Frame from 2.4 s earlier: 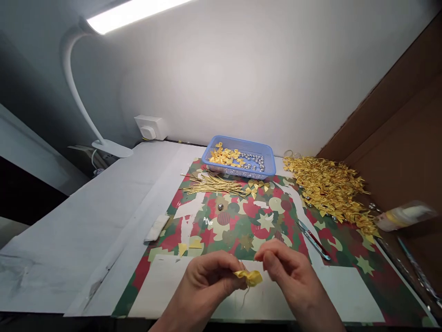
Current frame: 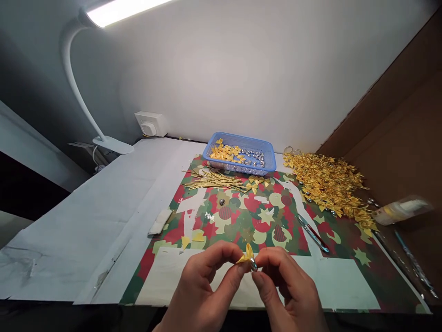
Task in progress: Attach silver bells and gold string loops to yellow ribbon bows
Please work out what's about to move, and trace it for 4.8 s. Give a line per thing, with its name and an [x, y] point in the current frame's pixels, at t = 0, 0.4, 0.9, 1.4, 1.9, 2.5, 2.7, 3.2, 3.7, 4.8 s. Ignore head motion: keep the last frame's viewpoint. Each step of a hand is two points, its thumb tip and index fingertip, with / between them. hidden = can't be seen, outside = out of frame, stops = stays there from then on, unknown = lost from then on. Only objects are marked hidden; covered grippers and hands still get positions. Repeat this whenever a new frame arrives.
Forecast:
yellow ribbon bow with silver bell: [249, 257] [251, 263] [253, 261] [251, 254] [247, 269] [249, 283] [247, 272] [249, 275] [247, 271] [227, 260]
needle with thin yellow thread: hidden hidden [277, 248] [264, 278] [247, 314] [259, 273] [261, 265] hidden hidden [308, 233]
left hand: [248, 262]/[250, 267] [247, 267]/[248, 271] [250, 266]/[250, 271] [250, 256]/[250, 264] [246, 255]/[242, 263] [247, 274]/[251, 276] [241, 263]/[245, 252] [253, 282]/[254, 272] [249, 277]/[248, 265] [233, 260]/[226, 252]
right hand: [256, 268]/[251, 270] [261, 265]/[252, 267] [263, 272]/[259, 264] [279, 266]/[273, 264] [252, 274]/[240, 286] [264, 250]/[259, 263] [263, 258]/[257, 270] [253, 260]/[256, 288] [255, 263]/[253, 293] [326, 224]/[318, 227]

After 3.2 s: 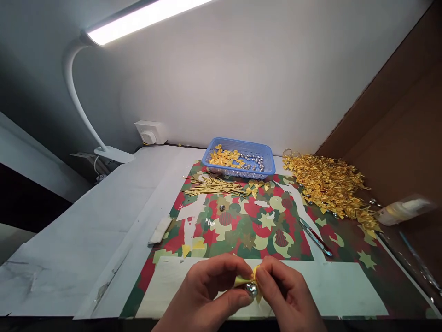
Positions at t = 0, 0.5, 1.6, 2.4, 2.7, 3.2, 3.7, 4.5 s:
yellow ribbon bow with silver bell: [251, 284] [249, 280] [227, 270] [248, 291] [251, 264] [251, 248] stops
needle with thin yellow thread: hidden hidden [311, 237] [274, 270] [257, 286] [258, 277] stops
left hand: [255, 292]/[255, 281] [251, 287]/[249, 273] [233, 269]/[226, 261] [252, 285]/[259, 249] [240, 244]/[239, 236] [230, 229]/[233, 228] [282, 248]/[282, 255] [225, 197]/[225, 198]
right hand: [254, 268]/[259, 298] [256, 271]/[256, 303] [327, 228]/[320, 230] [247, 275]/[239, 284] [259, 256]/[260, 276] [281, 239]/[266, 235] [284, 251]/[265, 232] [293, 240]/[277, 251]

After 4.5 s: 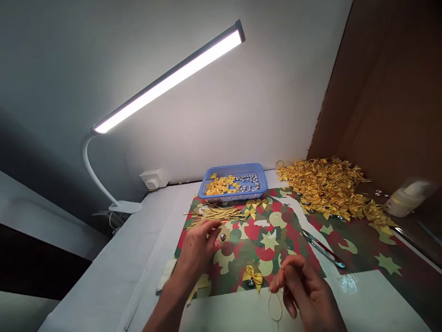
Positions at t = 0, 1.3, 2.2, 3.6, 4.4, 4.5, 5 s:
gold string loop: hidden [251, 295] [254, 301] [247, 319] [252, 326] [254, 330] outside
left hand: [223, 227]/[224, 228] [263, 291]/[255, 299] [254, 308]/outside [257, 315]/outside [254, 313]/outside [255, 316]/outside [259, 331]/outside
right hand: [287, 262]/[278, 276] [256, 262]/[245, 265] [266, 286]/[248, 270] [260, 311]/[241, 294] [261, 329]/[249, 307] [256, 324]/outside [261, 329]/outside

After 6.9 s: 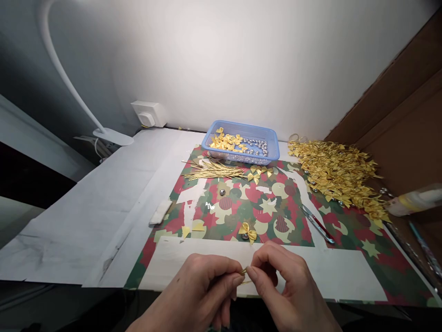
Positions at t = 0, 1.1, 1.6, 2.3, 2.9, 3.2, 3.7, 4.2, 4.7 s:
yellow ribbon bow with silver bell: [247, 232] [247, 232] [247, 232] [247, 232] [249, 234] [251, 241] [249, 246] [251, 255] [252, 256]
gold string loop: [244, 275] [248, 275] [251, 271] [252, 269] [259, 261] [258, 255] [250, 262] [249, 269] [251, 272]
left hand: [242, 273]/[242, 303] [245, 271]/[239, 302] [246, 264]/[251, 285] [247, 265]/[252, 288] [245, 223]/[250, 224] [249, 225]/[245, 238] [250, 240]/[251, 227] [253, 246]/[251, 252] [247, 251]/[247, 262]
right hand: [253, 268]/[258, 285] [253, 268]/[254, 288] [259, 261]/[260, 282] [260, 264]/[258, 281] [269, 252]/[270, 271] [265, 246]/[264, 263] [260, 249]/[254, 260] [261, 255]/[255, 264] [265, 258]/[257, 266]

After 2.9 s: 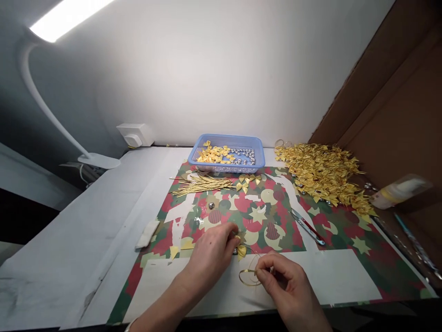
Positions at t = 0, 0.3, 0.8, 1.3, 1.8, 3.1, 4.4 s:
yellow ribbon bow with silver bell: [240, 248] [239, 257] [235, 263] [237, 272] [238, 273] [241, 269] [244, 278]
gold string loop: [249, 277] [247, 270] [237, 280] [237, 287] [239, 290] [237, 287] [243, 294]
left hand: [236, 237]/[241, 238] [238, 239]/[235, 253] [235, 256]/[238, 241] [239, 262]/[238, 268] [233, 268]/[234, 280] [239, 270]/[241, 275] [243, 280]/[252, 301]
right hand: [258, 266]/[261, 286] [254, 259]/[255, 278] [249, 264]/[243, 277] [251, 270]/[243, 281] [253, 273]/[245, 283] [253, 277]/[249, 293] [257, 278]/[250, 294]

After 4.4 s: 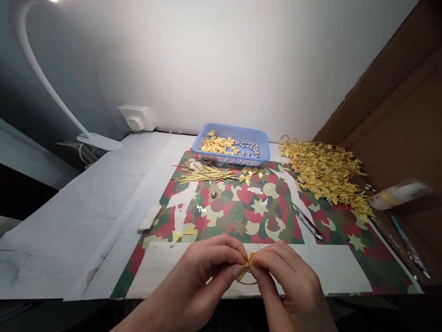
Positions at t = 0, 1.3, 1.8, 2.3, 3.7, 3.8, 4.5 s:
yellow ribbon bow with silver bell: [248, 262] [233, 248] [237, 242] [241, 250] [242, 250] [243, 251] [245, 254]
gold string loop: [247, 277] [231, 252] [233, 255] [234, 266] [234, 265] [235, 266] [236, 271]
needle with thin yellow thread: hidden [317, 275] [279, 268] [250, 264] stops
left hand: [247, 264]/[255, 284] [228, 247]/[230, 267] [231, 243]/[232, 262] [236, 247]/[237, 257] [242, 251]/[243, 266] [241, 251]/[242, 267] [241, 256]/[241, 275]
right hand: [260, 263]/[253, 277] [341, 259]/[344, 225] unknown

